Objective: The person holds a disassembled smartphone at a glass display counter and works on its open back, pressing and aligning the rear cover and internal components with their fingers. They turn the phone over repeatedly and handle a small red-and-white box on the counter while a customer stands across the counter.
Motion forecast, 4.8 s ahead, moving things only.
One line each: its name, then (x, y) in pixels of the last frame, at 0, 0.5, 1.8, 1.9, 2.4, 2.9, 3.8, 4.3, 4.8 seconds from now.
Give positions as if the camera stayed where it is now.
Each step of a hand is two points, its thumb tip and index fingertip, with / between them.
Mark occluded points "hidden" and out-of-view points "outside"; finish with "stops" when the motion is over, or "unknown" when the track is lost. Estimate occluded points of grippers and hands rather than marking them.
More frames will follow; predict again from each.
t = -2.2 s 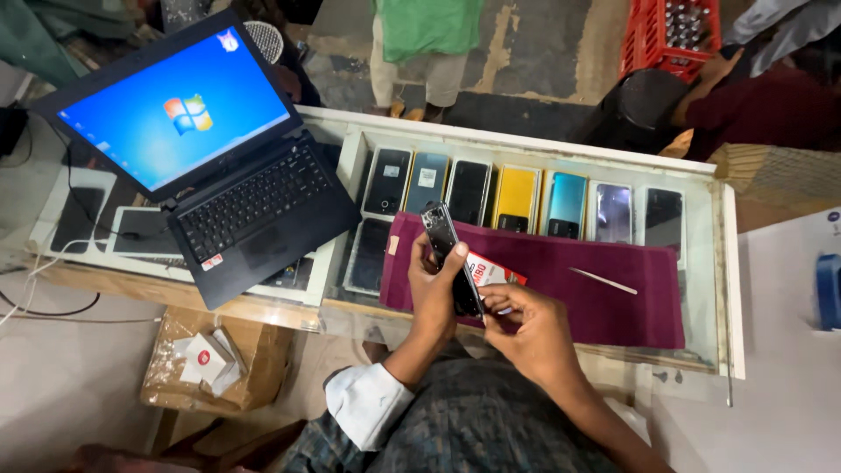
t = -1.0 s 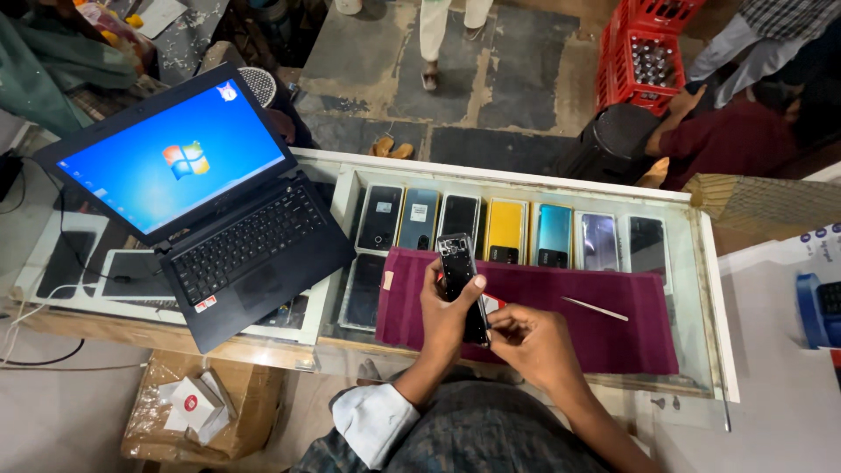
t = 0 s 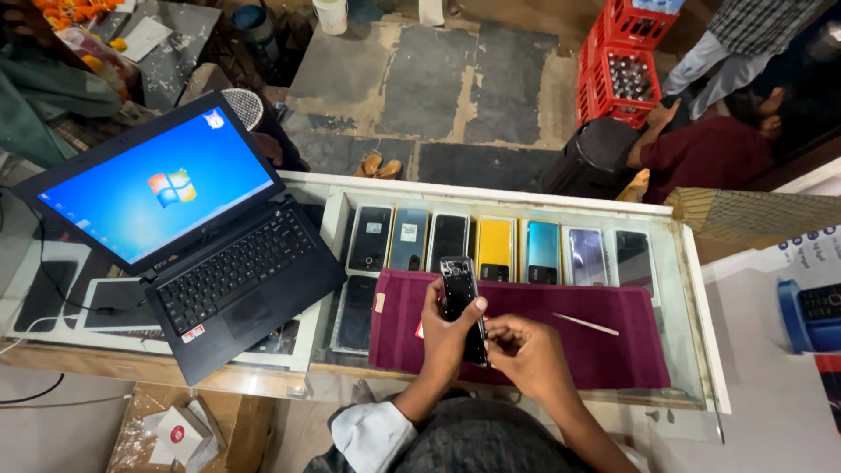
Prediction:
black disassembled smartphone: (464, 309) (468, 314) (440, 323) (440, 322) (447, 320) (448, 326) (458, 327) (457, 320) (458, 331)
left hand: (481, 299)/(459, 279) (488, 305)/(465, 285) (451, 306)/(433, 292) (450, 307)/(431, 292) (462, 306)/(443, 289) (460, 310)/(441, 293) (462, 314)/(451, 298) (462, 306)/(448, 289) (465, 317)/(450, 296)
right hand: (488, 345)/(483, 329) (489, 339)/(490, 338) (463, 337)/(457, 315) (463, 340)/(456, 319) (468, 332)/(467, 319) (465, 328)/(466, 320) (470, 316)/(471, 305) (464, 305)/(472, 298) (471, 307)/(462, 271)

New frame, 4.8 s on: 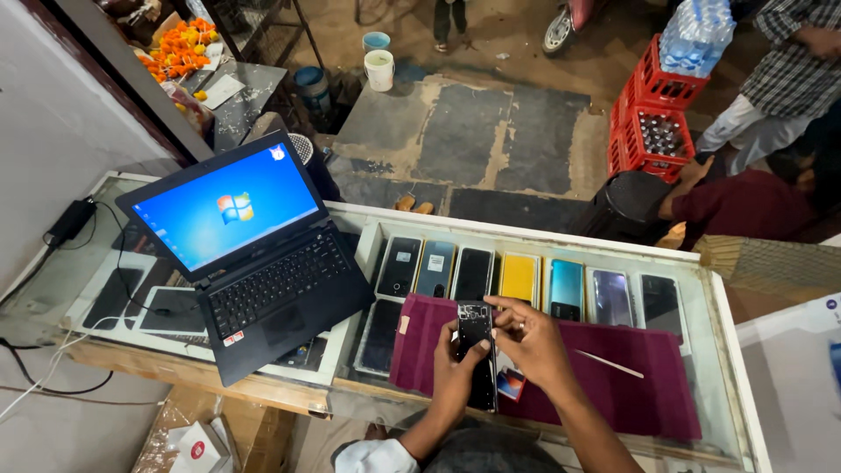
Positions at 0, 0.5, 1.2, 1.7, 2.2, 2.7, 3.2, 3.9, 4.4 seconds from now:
black disassembled smartphone: (478, 356) (483, 373) (473, 382) (475, 374) (491, 375) (487, 376) (491, 376) (494, 366) (488, 371)
left hand: (486, 343)/(472, 322) (493, 360)/(480, 340) (482, 369)/(470, 346) (499, 378)/(469, 338) (510, 395)/(493, 345) (500, 399)/(487, 346) (505, 396)/(495, 344) (505, 389)/(498, 343) (494, 399)/(491, 348)
right hand: (492, 334)/(485, 298) (501, 346)/(495, 318) (491, 341)/(485, 324) (508, 338)/(499, 329) (532, 352)/(513, 341) (525, 355)/(502, 352) (524, 351)/(508, 348) (523, 343)/(507, 329) (514, 343)/(502, 339)

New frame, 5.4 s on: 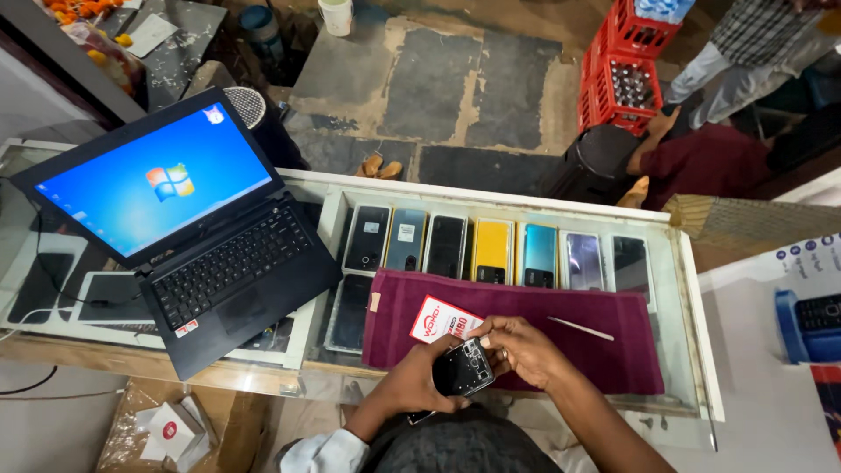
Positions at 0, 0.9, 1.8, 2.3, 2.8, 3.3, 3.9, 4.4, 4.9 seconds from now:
black disassembled smartphone: (457, 373) (459, 373) (479, 374) (485, 335) (483, 286) (447, 309) (450, 310) (455, 314) (455, 317)
left hand: (464, 408)/(467, 353) (458, 405)/(471, 353) (456, 400)/(489, 349) (466, 360)/(501, 276) (449, 287)/(427, 263) (431, 294)/(448, 265) (440, 297)/(443, 266) (457, 307)/(435, 274) (465, 311)/(437, 277)
right hand: (484, 340)/(473, 336) (488, 342)/(475, 341) (503, 349)/(498, 343) (487, 334)/(484, 330) (504, 312)/(510, 297) (469, 365)/(476, 327) (485, 368)/(480, 340) (495, 366)/(488, 340) (490, 373)/(486, 344)

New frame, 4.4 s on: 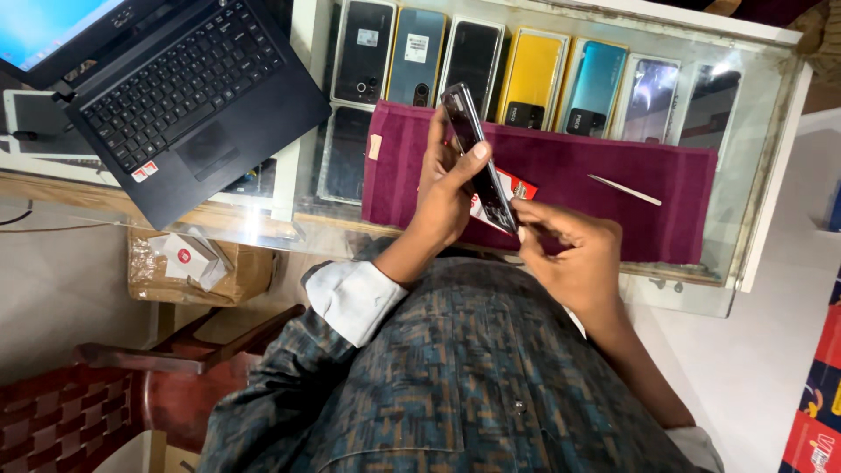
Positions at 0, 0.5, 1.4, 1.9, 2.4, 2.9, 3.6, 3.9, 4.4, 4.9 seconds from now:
black disassembled smartphone: (478, 160) (478, 163) (485, 172) (460, 179) (475, 187) (473, 193) (471, 204) (466, 213) (466, 222) (463, 225)
left hand: (483, 151)/(454, 102) (493, 157)/(457, 106) (502, 164)/(470, 115) (447, 143)/(474, 129) (437, 144)/(512, 131) (425, 143)/(502, 139) (424, 158)/(491, 149) (418, 164)/(490, 158) (418, 174)/(492, 169) (409, 178)/(485, 168)
right hand: (523, 228)/(519, 197) (513, 233)/(514, 200) (517, 220)/(513, 190) (507, 219)/(512, 180) (533, 186)/(538, 175) (503, 195)/(509, 196) (497, 203)/(504, 200) (494, 219)/(502, 214) (497, 229)/(505, 225) (494, 247)/(504, 239)

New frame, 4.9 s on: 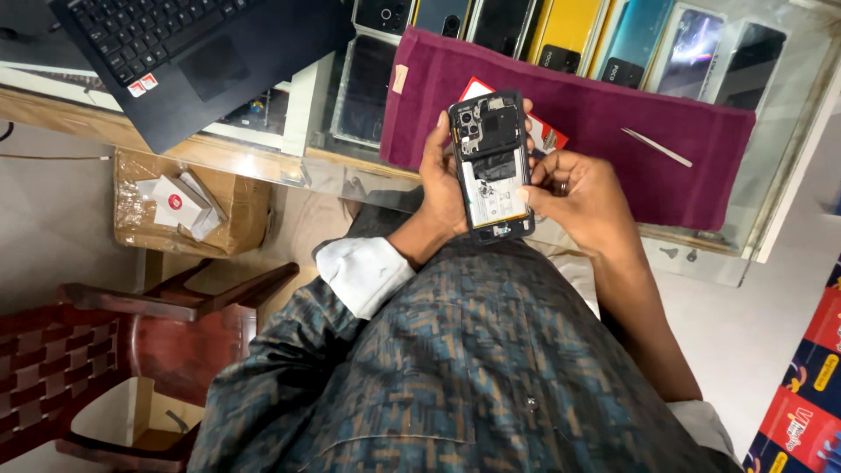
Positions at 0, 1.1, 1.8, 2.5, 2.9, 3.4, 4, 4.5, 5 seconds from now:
black disassembled smartphone: (493, 167) (491, 141) (481, 119) (483, 117) (489, 119) (488, 112) (498, 90) (497, 94) (508, 86)
left hand: (442, 108)/(525, 103) (441, 83)/(513, 83) (431, 66)/(487, 65) (429, 64)/(474, 77) (433, 63)/(478, 81) (430, 62)/(478, 65) (426, 46)/(489, 30) (422, 49)/(487, 34) (429, 48)/(496, 17)
right hand: (522, 194)/(533, 187) (512, 214)/(503, 196) (516, 179)/(518, 165) (517, 181)/(517, 162) (522, 179)/(524, 161) (521, 170)/(523, 158) (530, 169)/(535, 148) (528, 160)/(535, 138) (546, 167)/(552, 147)

